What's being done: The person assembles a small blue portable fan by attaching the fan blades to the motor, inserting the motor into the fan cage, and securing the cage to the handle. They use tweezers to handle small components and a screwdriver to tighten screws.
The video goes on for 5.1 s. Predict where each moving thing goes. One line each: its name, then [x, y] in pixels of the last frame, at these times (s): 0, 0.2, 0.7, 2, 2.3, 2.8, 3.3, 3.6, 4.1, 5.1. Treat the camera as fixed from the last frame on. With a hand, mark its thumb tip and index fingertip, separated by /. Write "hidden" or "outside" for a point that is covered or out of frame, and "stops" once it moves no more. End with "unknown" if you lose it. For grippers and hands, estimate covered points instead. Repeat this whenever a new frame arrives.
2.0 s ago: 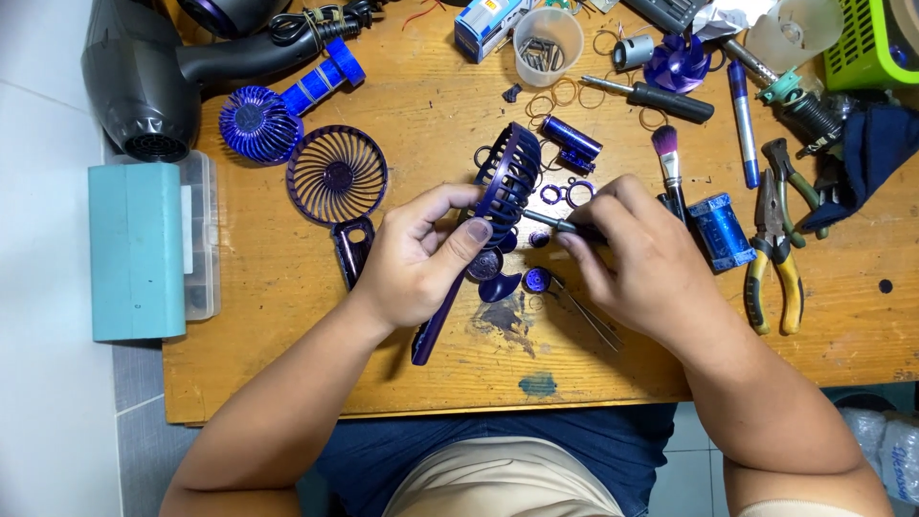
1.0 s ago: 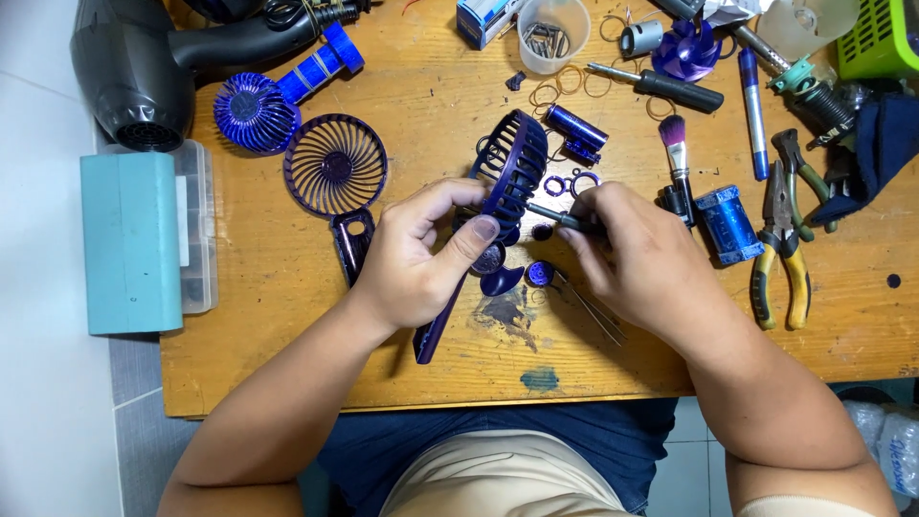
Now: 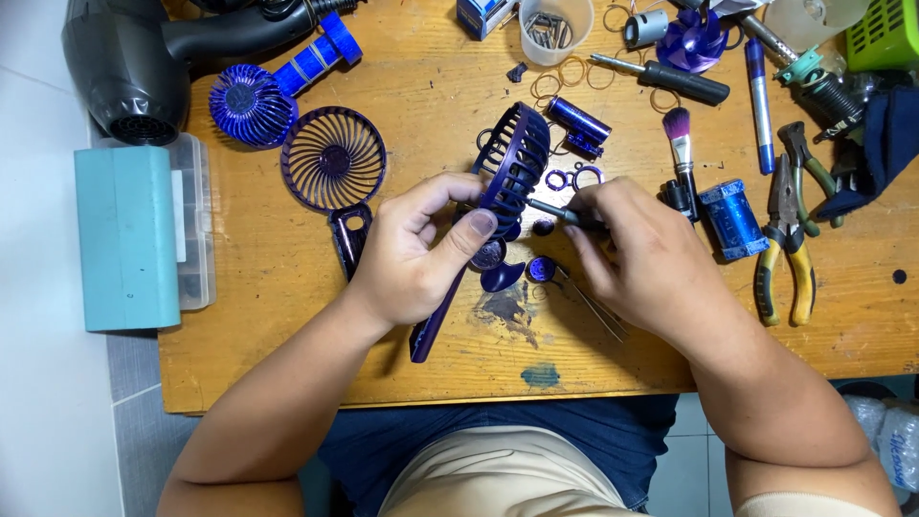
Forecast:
dark blue fan cage half with handle: [500, 194] [501, 194] [502, 195] [488, 185] [492, 185] [494, 191] [496, 194] [494, 193] [488, 210] [523, 242]
small dark screwdriver: [570, 217] [570, 217] [570, 216] [619, 205] [651, 206] [651, 214] [644, 213] hidden hidden hidden
left hand: [488, 208]/[500, 201] [492, 211]/[501, 205] [496, 212]/[505, 207] [475, 207]/[485, 192] [476, 209]/[483, 187] [480, 206]/[485, 186] [482, 207]/[487, 184] [476, 201]/[487, 190] [437, 168]/[513, 172] [442, 176]/[488, 162]
right hand: [572, 237]/[572, 206] [566, 235]/[566, 200] [565, 235]/[564, 195] [606, 218]/[610, 189] [642, 212]/[643, 193] [633, 212]/[643, 207] [625, 210]/[631, 208] [633, 187]/[645, 170] [533, 272]/[555, 198] [590, 248]/[598, 166]

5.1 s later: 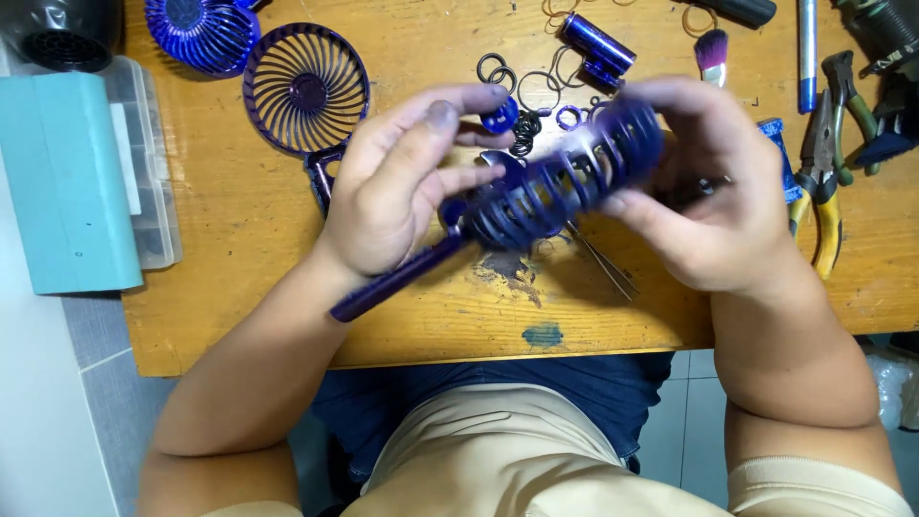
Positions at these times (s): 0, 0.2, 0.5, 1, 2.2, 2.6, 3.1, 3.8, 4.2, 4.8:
dark blue fan cage half with handle: [538, 194] [554, 233] [554, 248] [544, 243] [513, 187] [523, 194] [530, 199] [529, 208] [398, 74] [360, 70]
small round blue disc: [498, 115] [457, 91] [411, 76] [450, 134] hidden [445, 144] stops
left hand: [446, 111]/[499, 96] [442, 97]/[458, 74] [404, 83]/[419, 47] [445, 146]/[464, 109] [505, 165]/[516, 101] [527, 193]/[531, 104] [534, 208]/[546, 115] [526, 195]/[540, 121] [356, 50]/outside [294, 13]/outside
right hand: [617, 202]/[634, 101] [641, 231]/[667, 157] [637, 253]/[679, 203] [642, 224]/[680, 208] [552, 207]/[554, 182] [558, 197]/[544, 176] [567, 203]/[551, 189] [571, 201]/[572, 194] [615, 124]/[628, 122] [538, 112]/[561, 105]

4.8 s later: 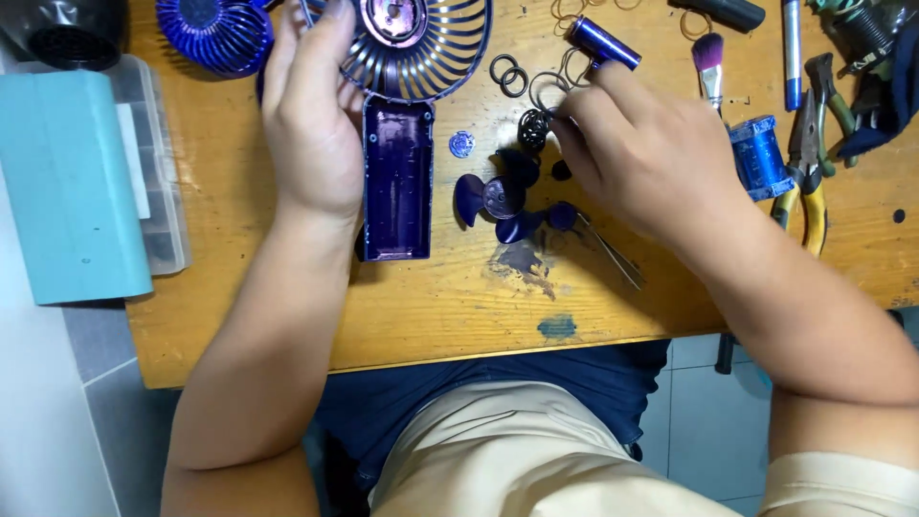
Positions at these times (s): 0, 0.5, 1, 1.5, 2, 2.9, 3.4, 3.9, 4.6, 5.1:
dark blue fan cage half with handle: [399, 72] [414, 74] [488, 127] [516, 162] [531, 164] [538, 165] [539, 166] [537, 184] stops
left hand: [343, 15]/outside [370, 28]/[388, 2] [478, 93]/[497, 35] [525, 148]/[538, 85] [535, 164]/[534, 82] [548, 175]/[536, 83] [540, 173]/[535, 86] [557, 204]/[560, 110] [557, 219]/[570, 115] [555, 216]/[565, 115]
right hand: [559, 113]/[583, 107] [506, 84]/[531, 85] [515, 135]/[500, 95] [540, 168]/[528, 152] [547, 182]/[545, 163] [560, 176]/[564, 124] [557, 180]/[557, 134] [569, 179]/[576, 156] [581, 174]/[580, 161] [583, 166]/[593, 164]

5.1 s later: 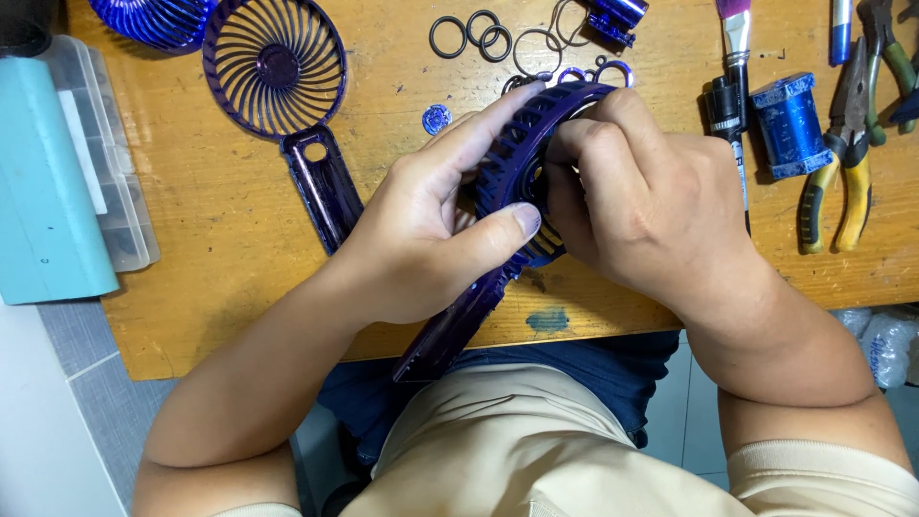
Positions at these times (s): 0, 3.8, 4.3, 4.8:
dark blue fan cage half with handle: [514, 175] hidden hidden [374, 73]
bunch of black rubber rings: [471, 36] hidden hidden [526, 110]

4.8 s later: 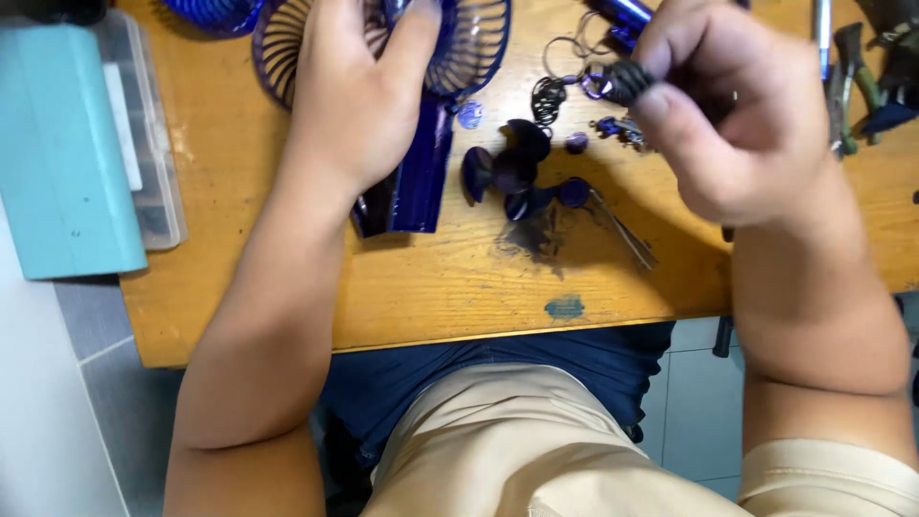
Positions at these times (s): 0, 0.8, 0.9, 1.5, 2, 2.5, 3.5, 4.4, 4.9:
dark blue fan cage half with handle: [438, 65] [445, 42] stops
bunch of black rubber rings: [626, 82] [621, 132] [616, 136] [597, 141] [589, 150] [597, 142] [598, 145] [593, 144] [589, 144]
left hand: outside [586, 176]/[588, 55] [589, 177]/[600, 82] [586, 179]/[596, 102] [585, 179]/[581, 123] [587, 169]/[572, 143] [589, 167]/[584, 167] [580, 169]/[569, 149] [576, 170]/[563, 158]
right hand: [645, 93]/[645, 89] [645, 153]/[643, 145] [636, 158]/[635, 150] [609, 167]/[614, 154] [614, 169]/[612, 161] [626, 154]/[624, 145] [617, 159]/[617, 157] [602, 170]/[601, 166] [604, 174]/[601, 164]

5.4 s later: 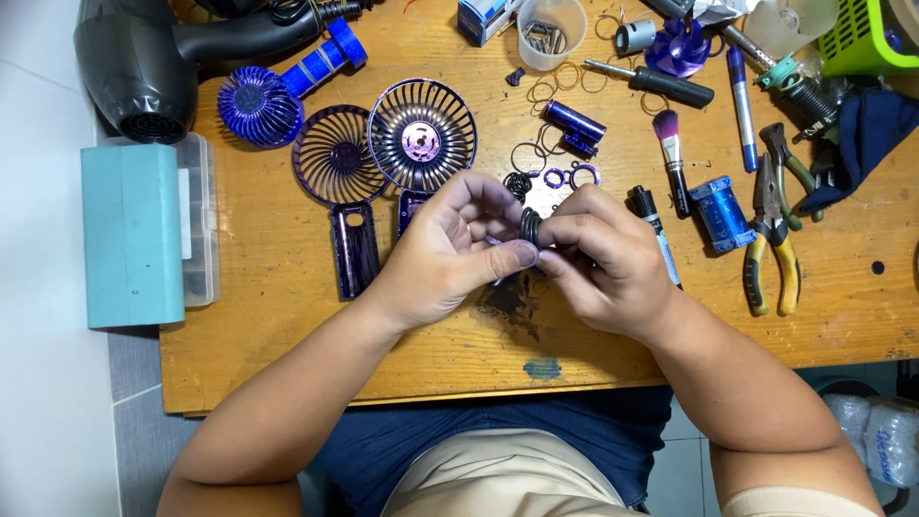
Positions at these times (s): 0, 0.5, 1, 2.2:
bunch of black rubber rings: [530, 227] [528, 231] [529, 233] [489, 125]
left hand: [530, 252]/[512, 201] [528, 256]/[532, 200] [532, 262]/[533, 206] [442, 173]/[413, 148]
right hand: [535, 245]/[533, 240] [530, 247]/[532, 241] [526, 251]/[528, 245] [496, 139]/[490, 120]

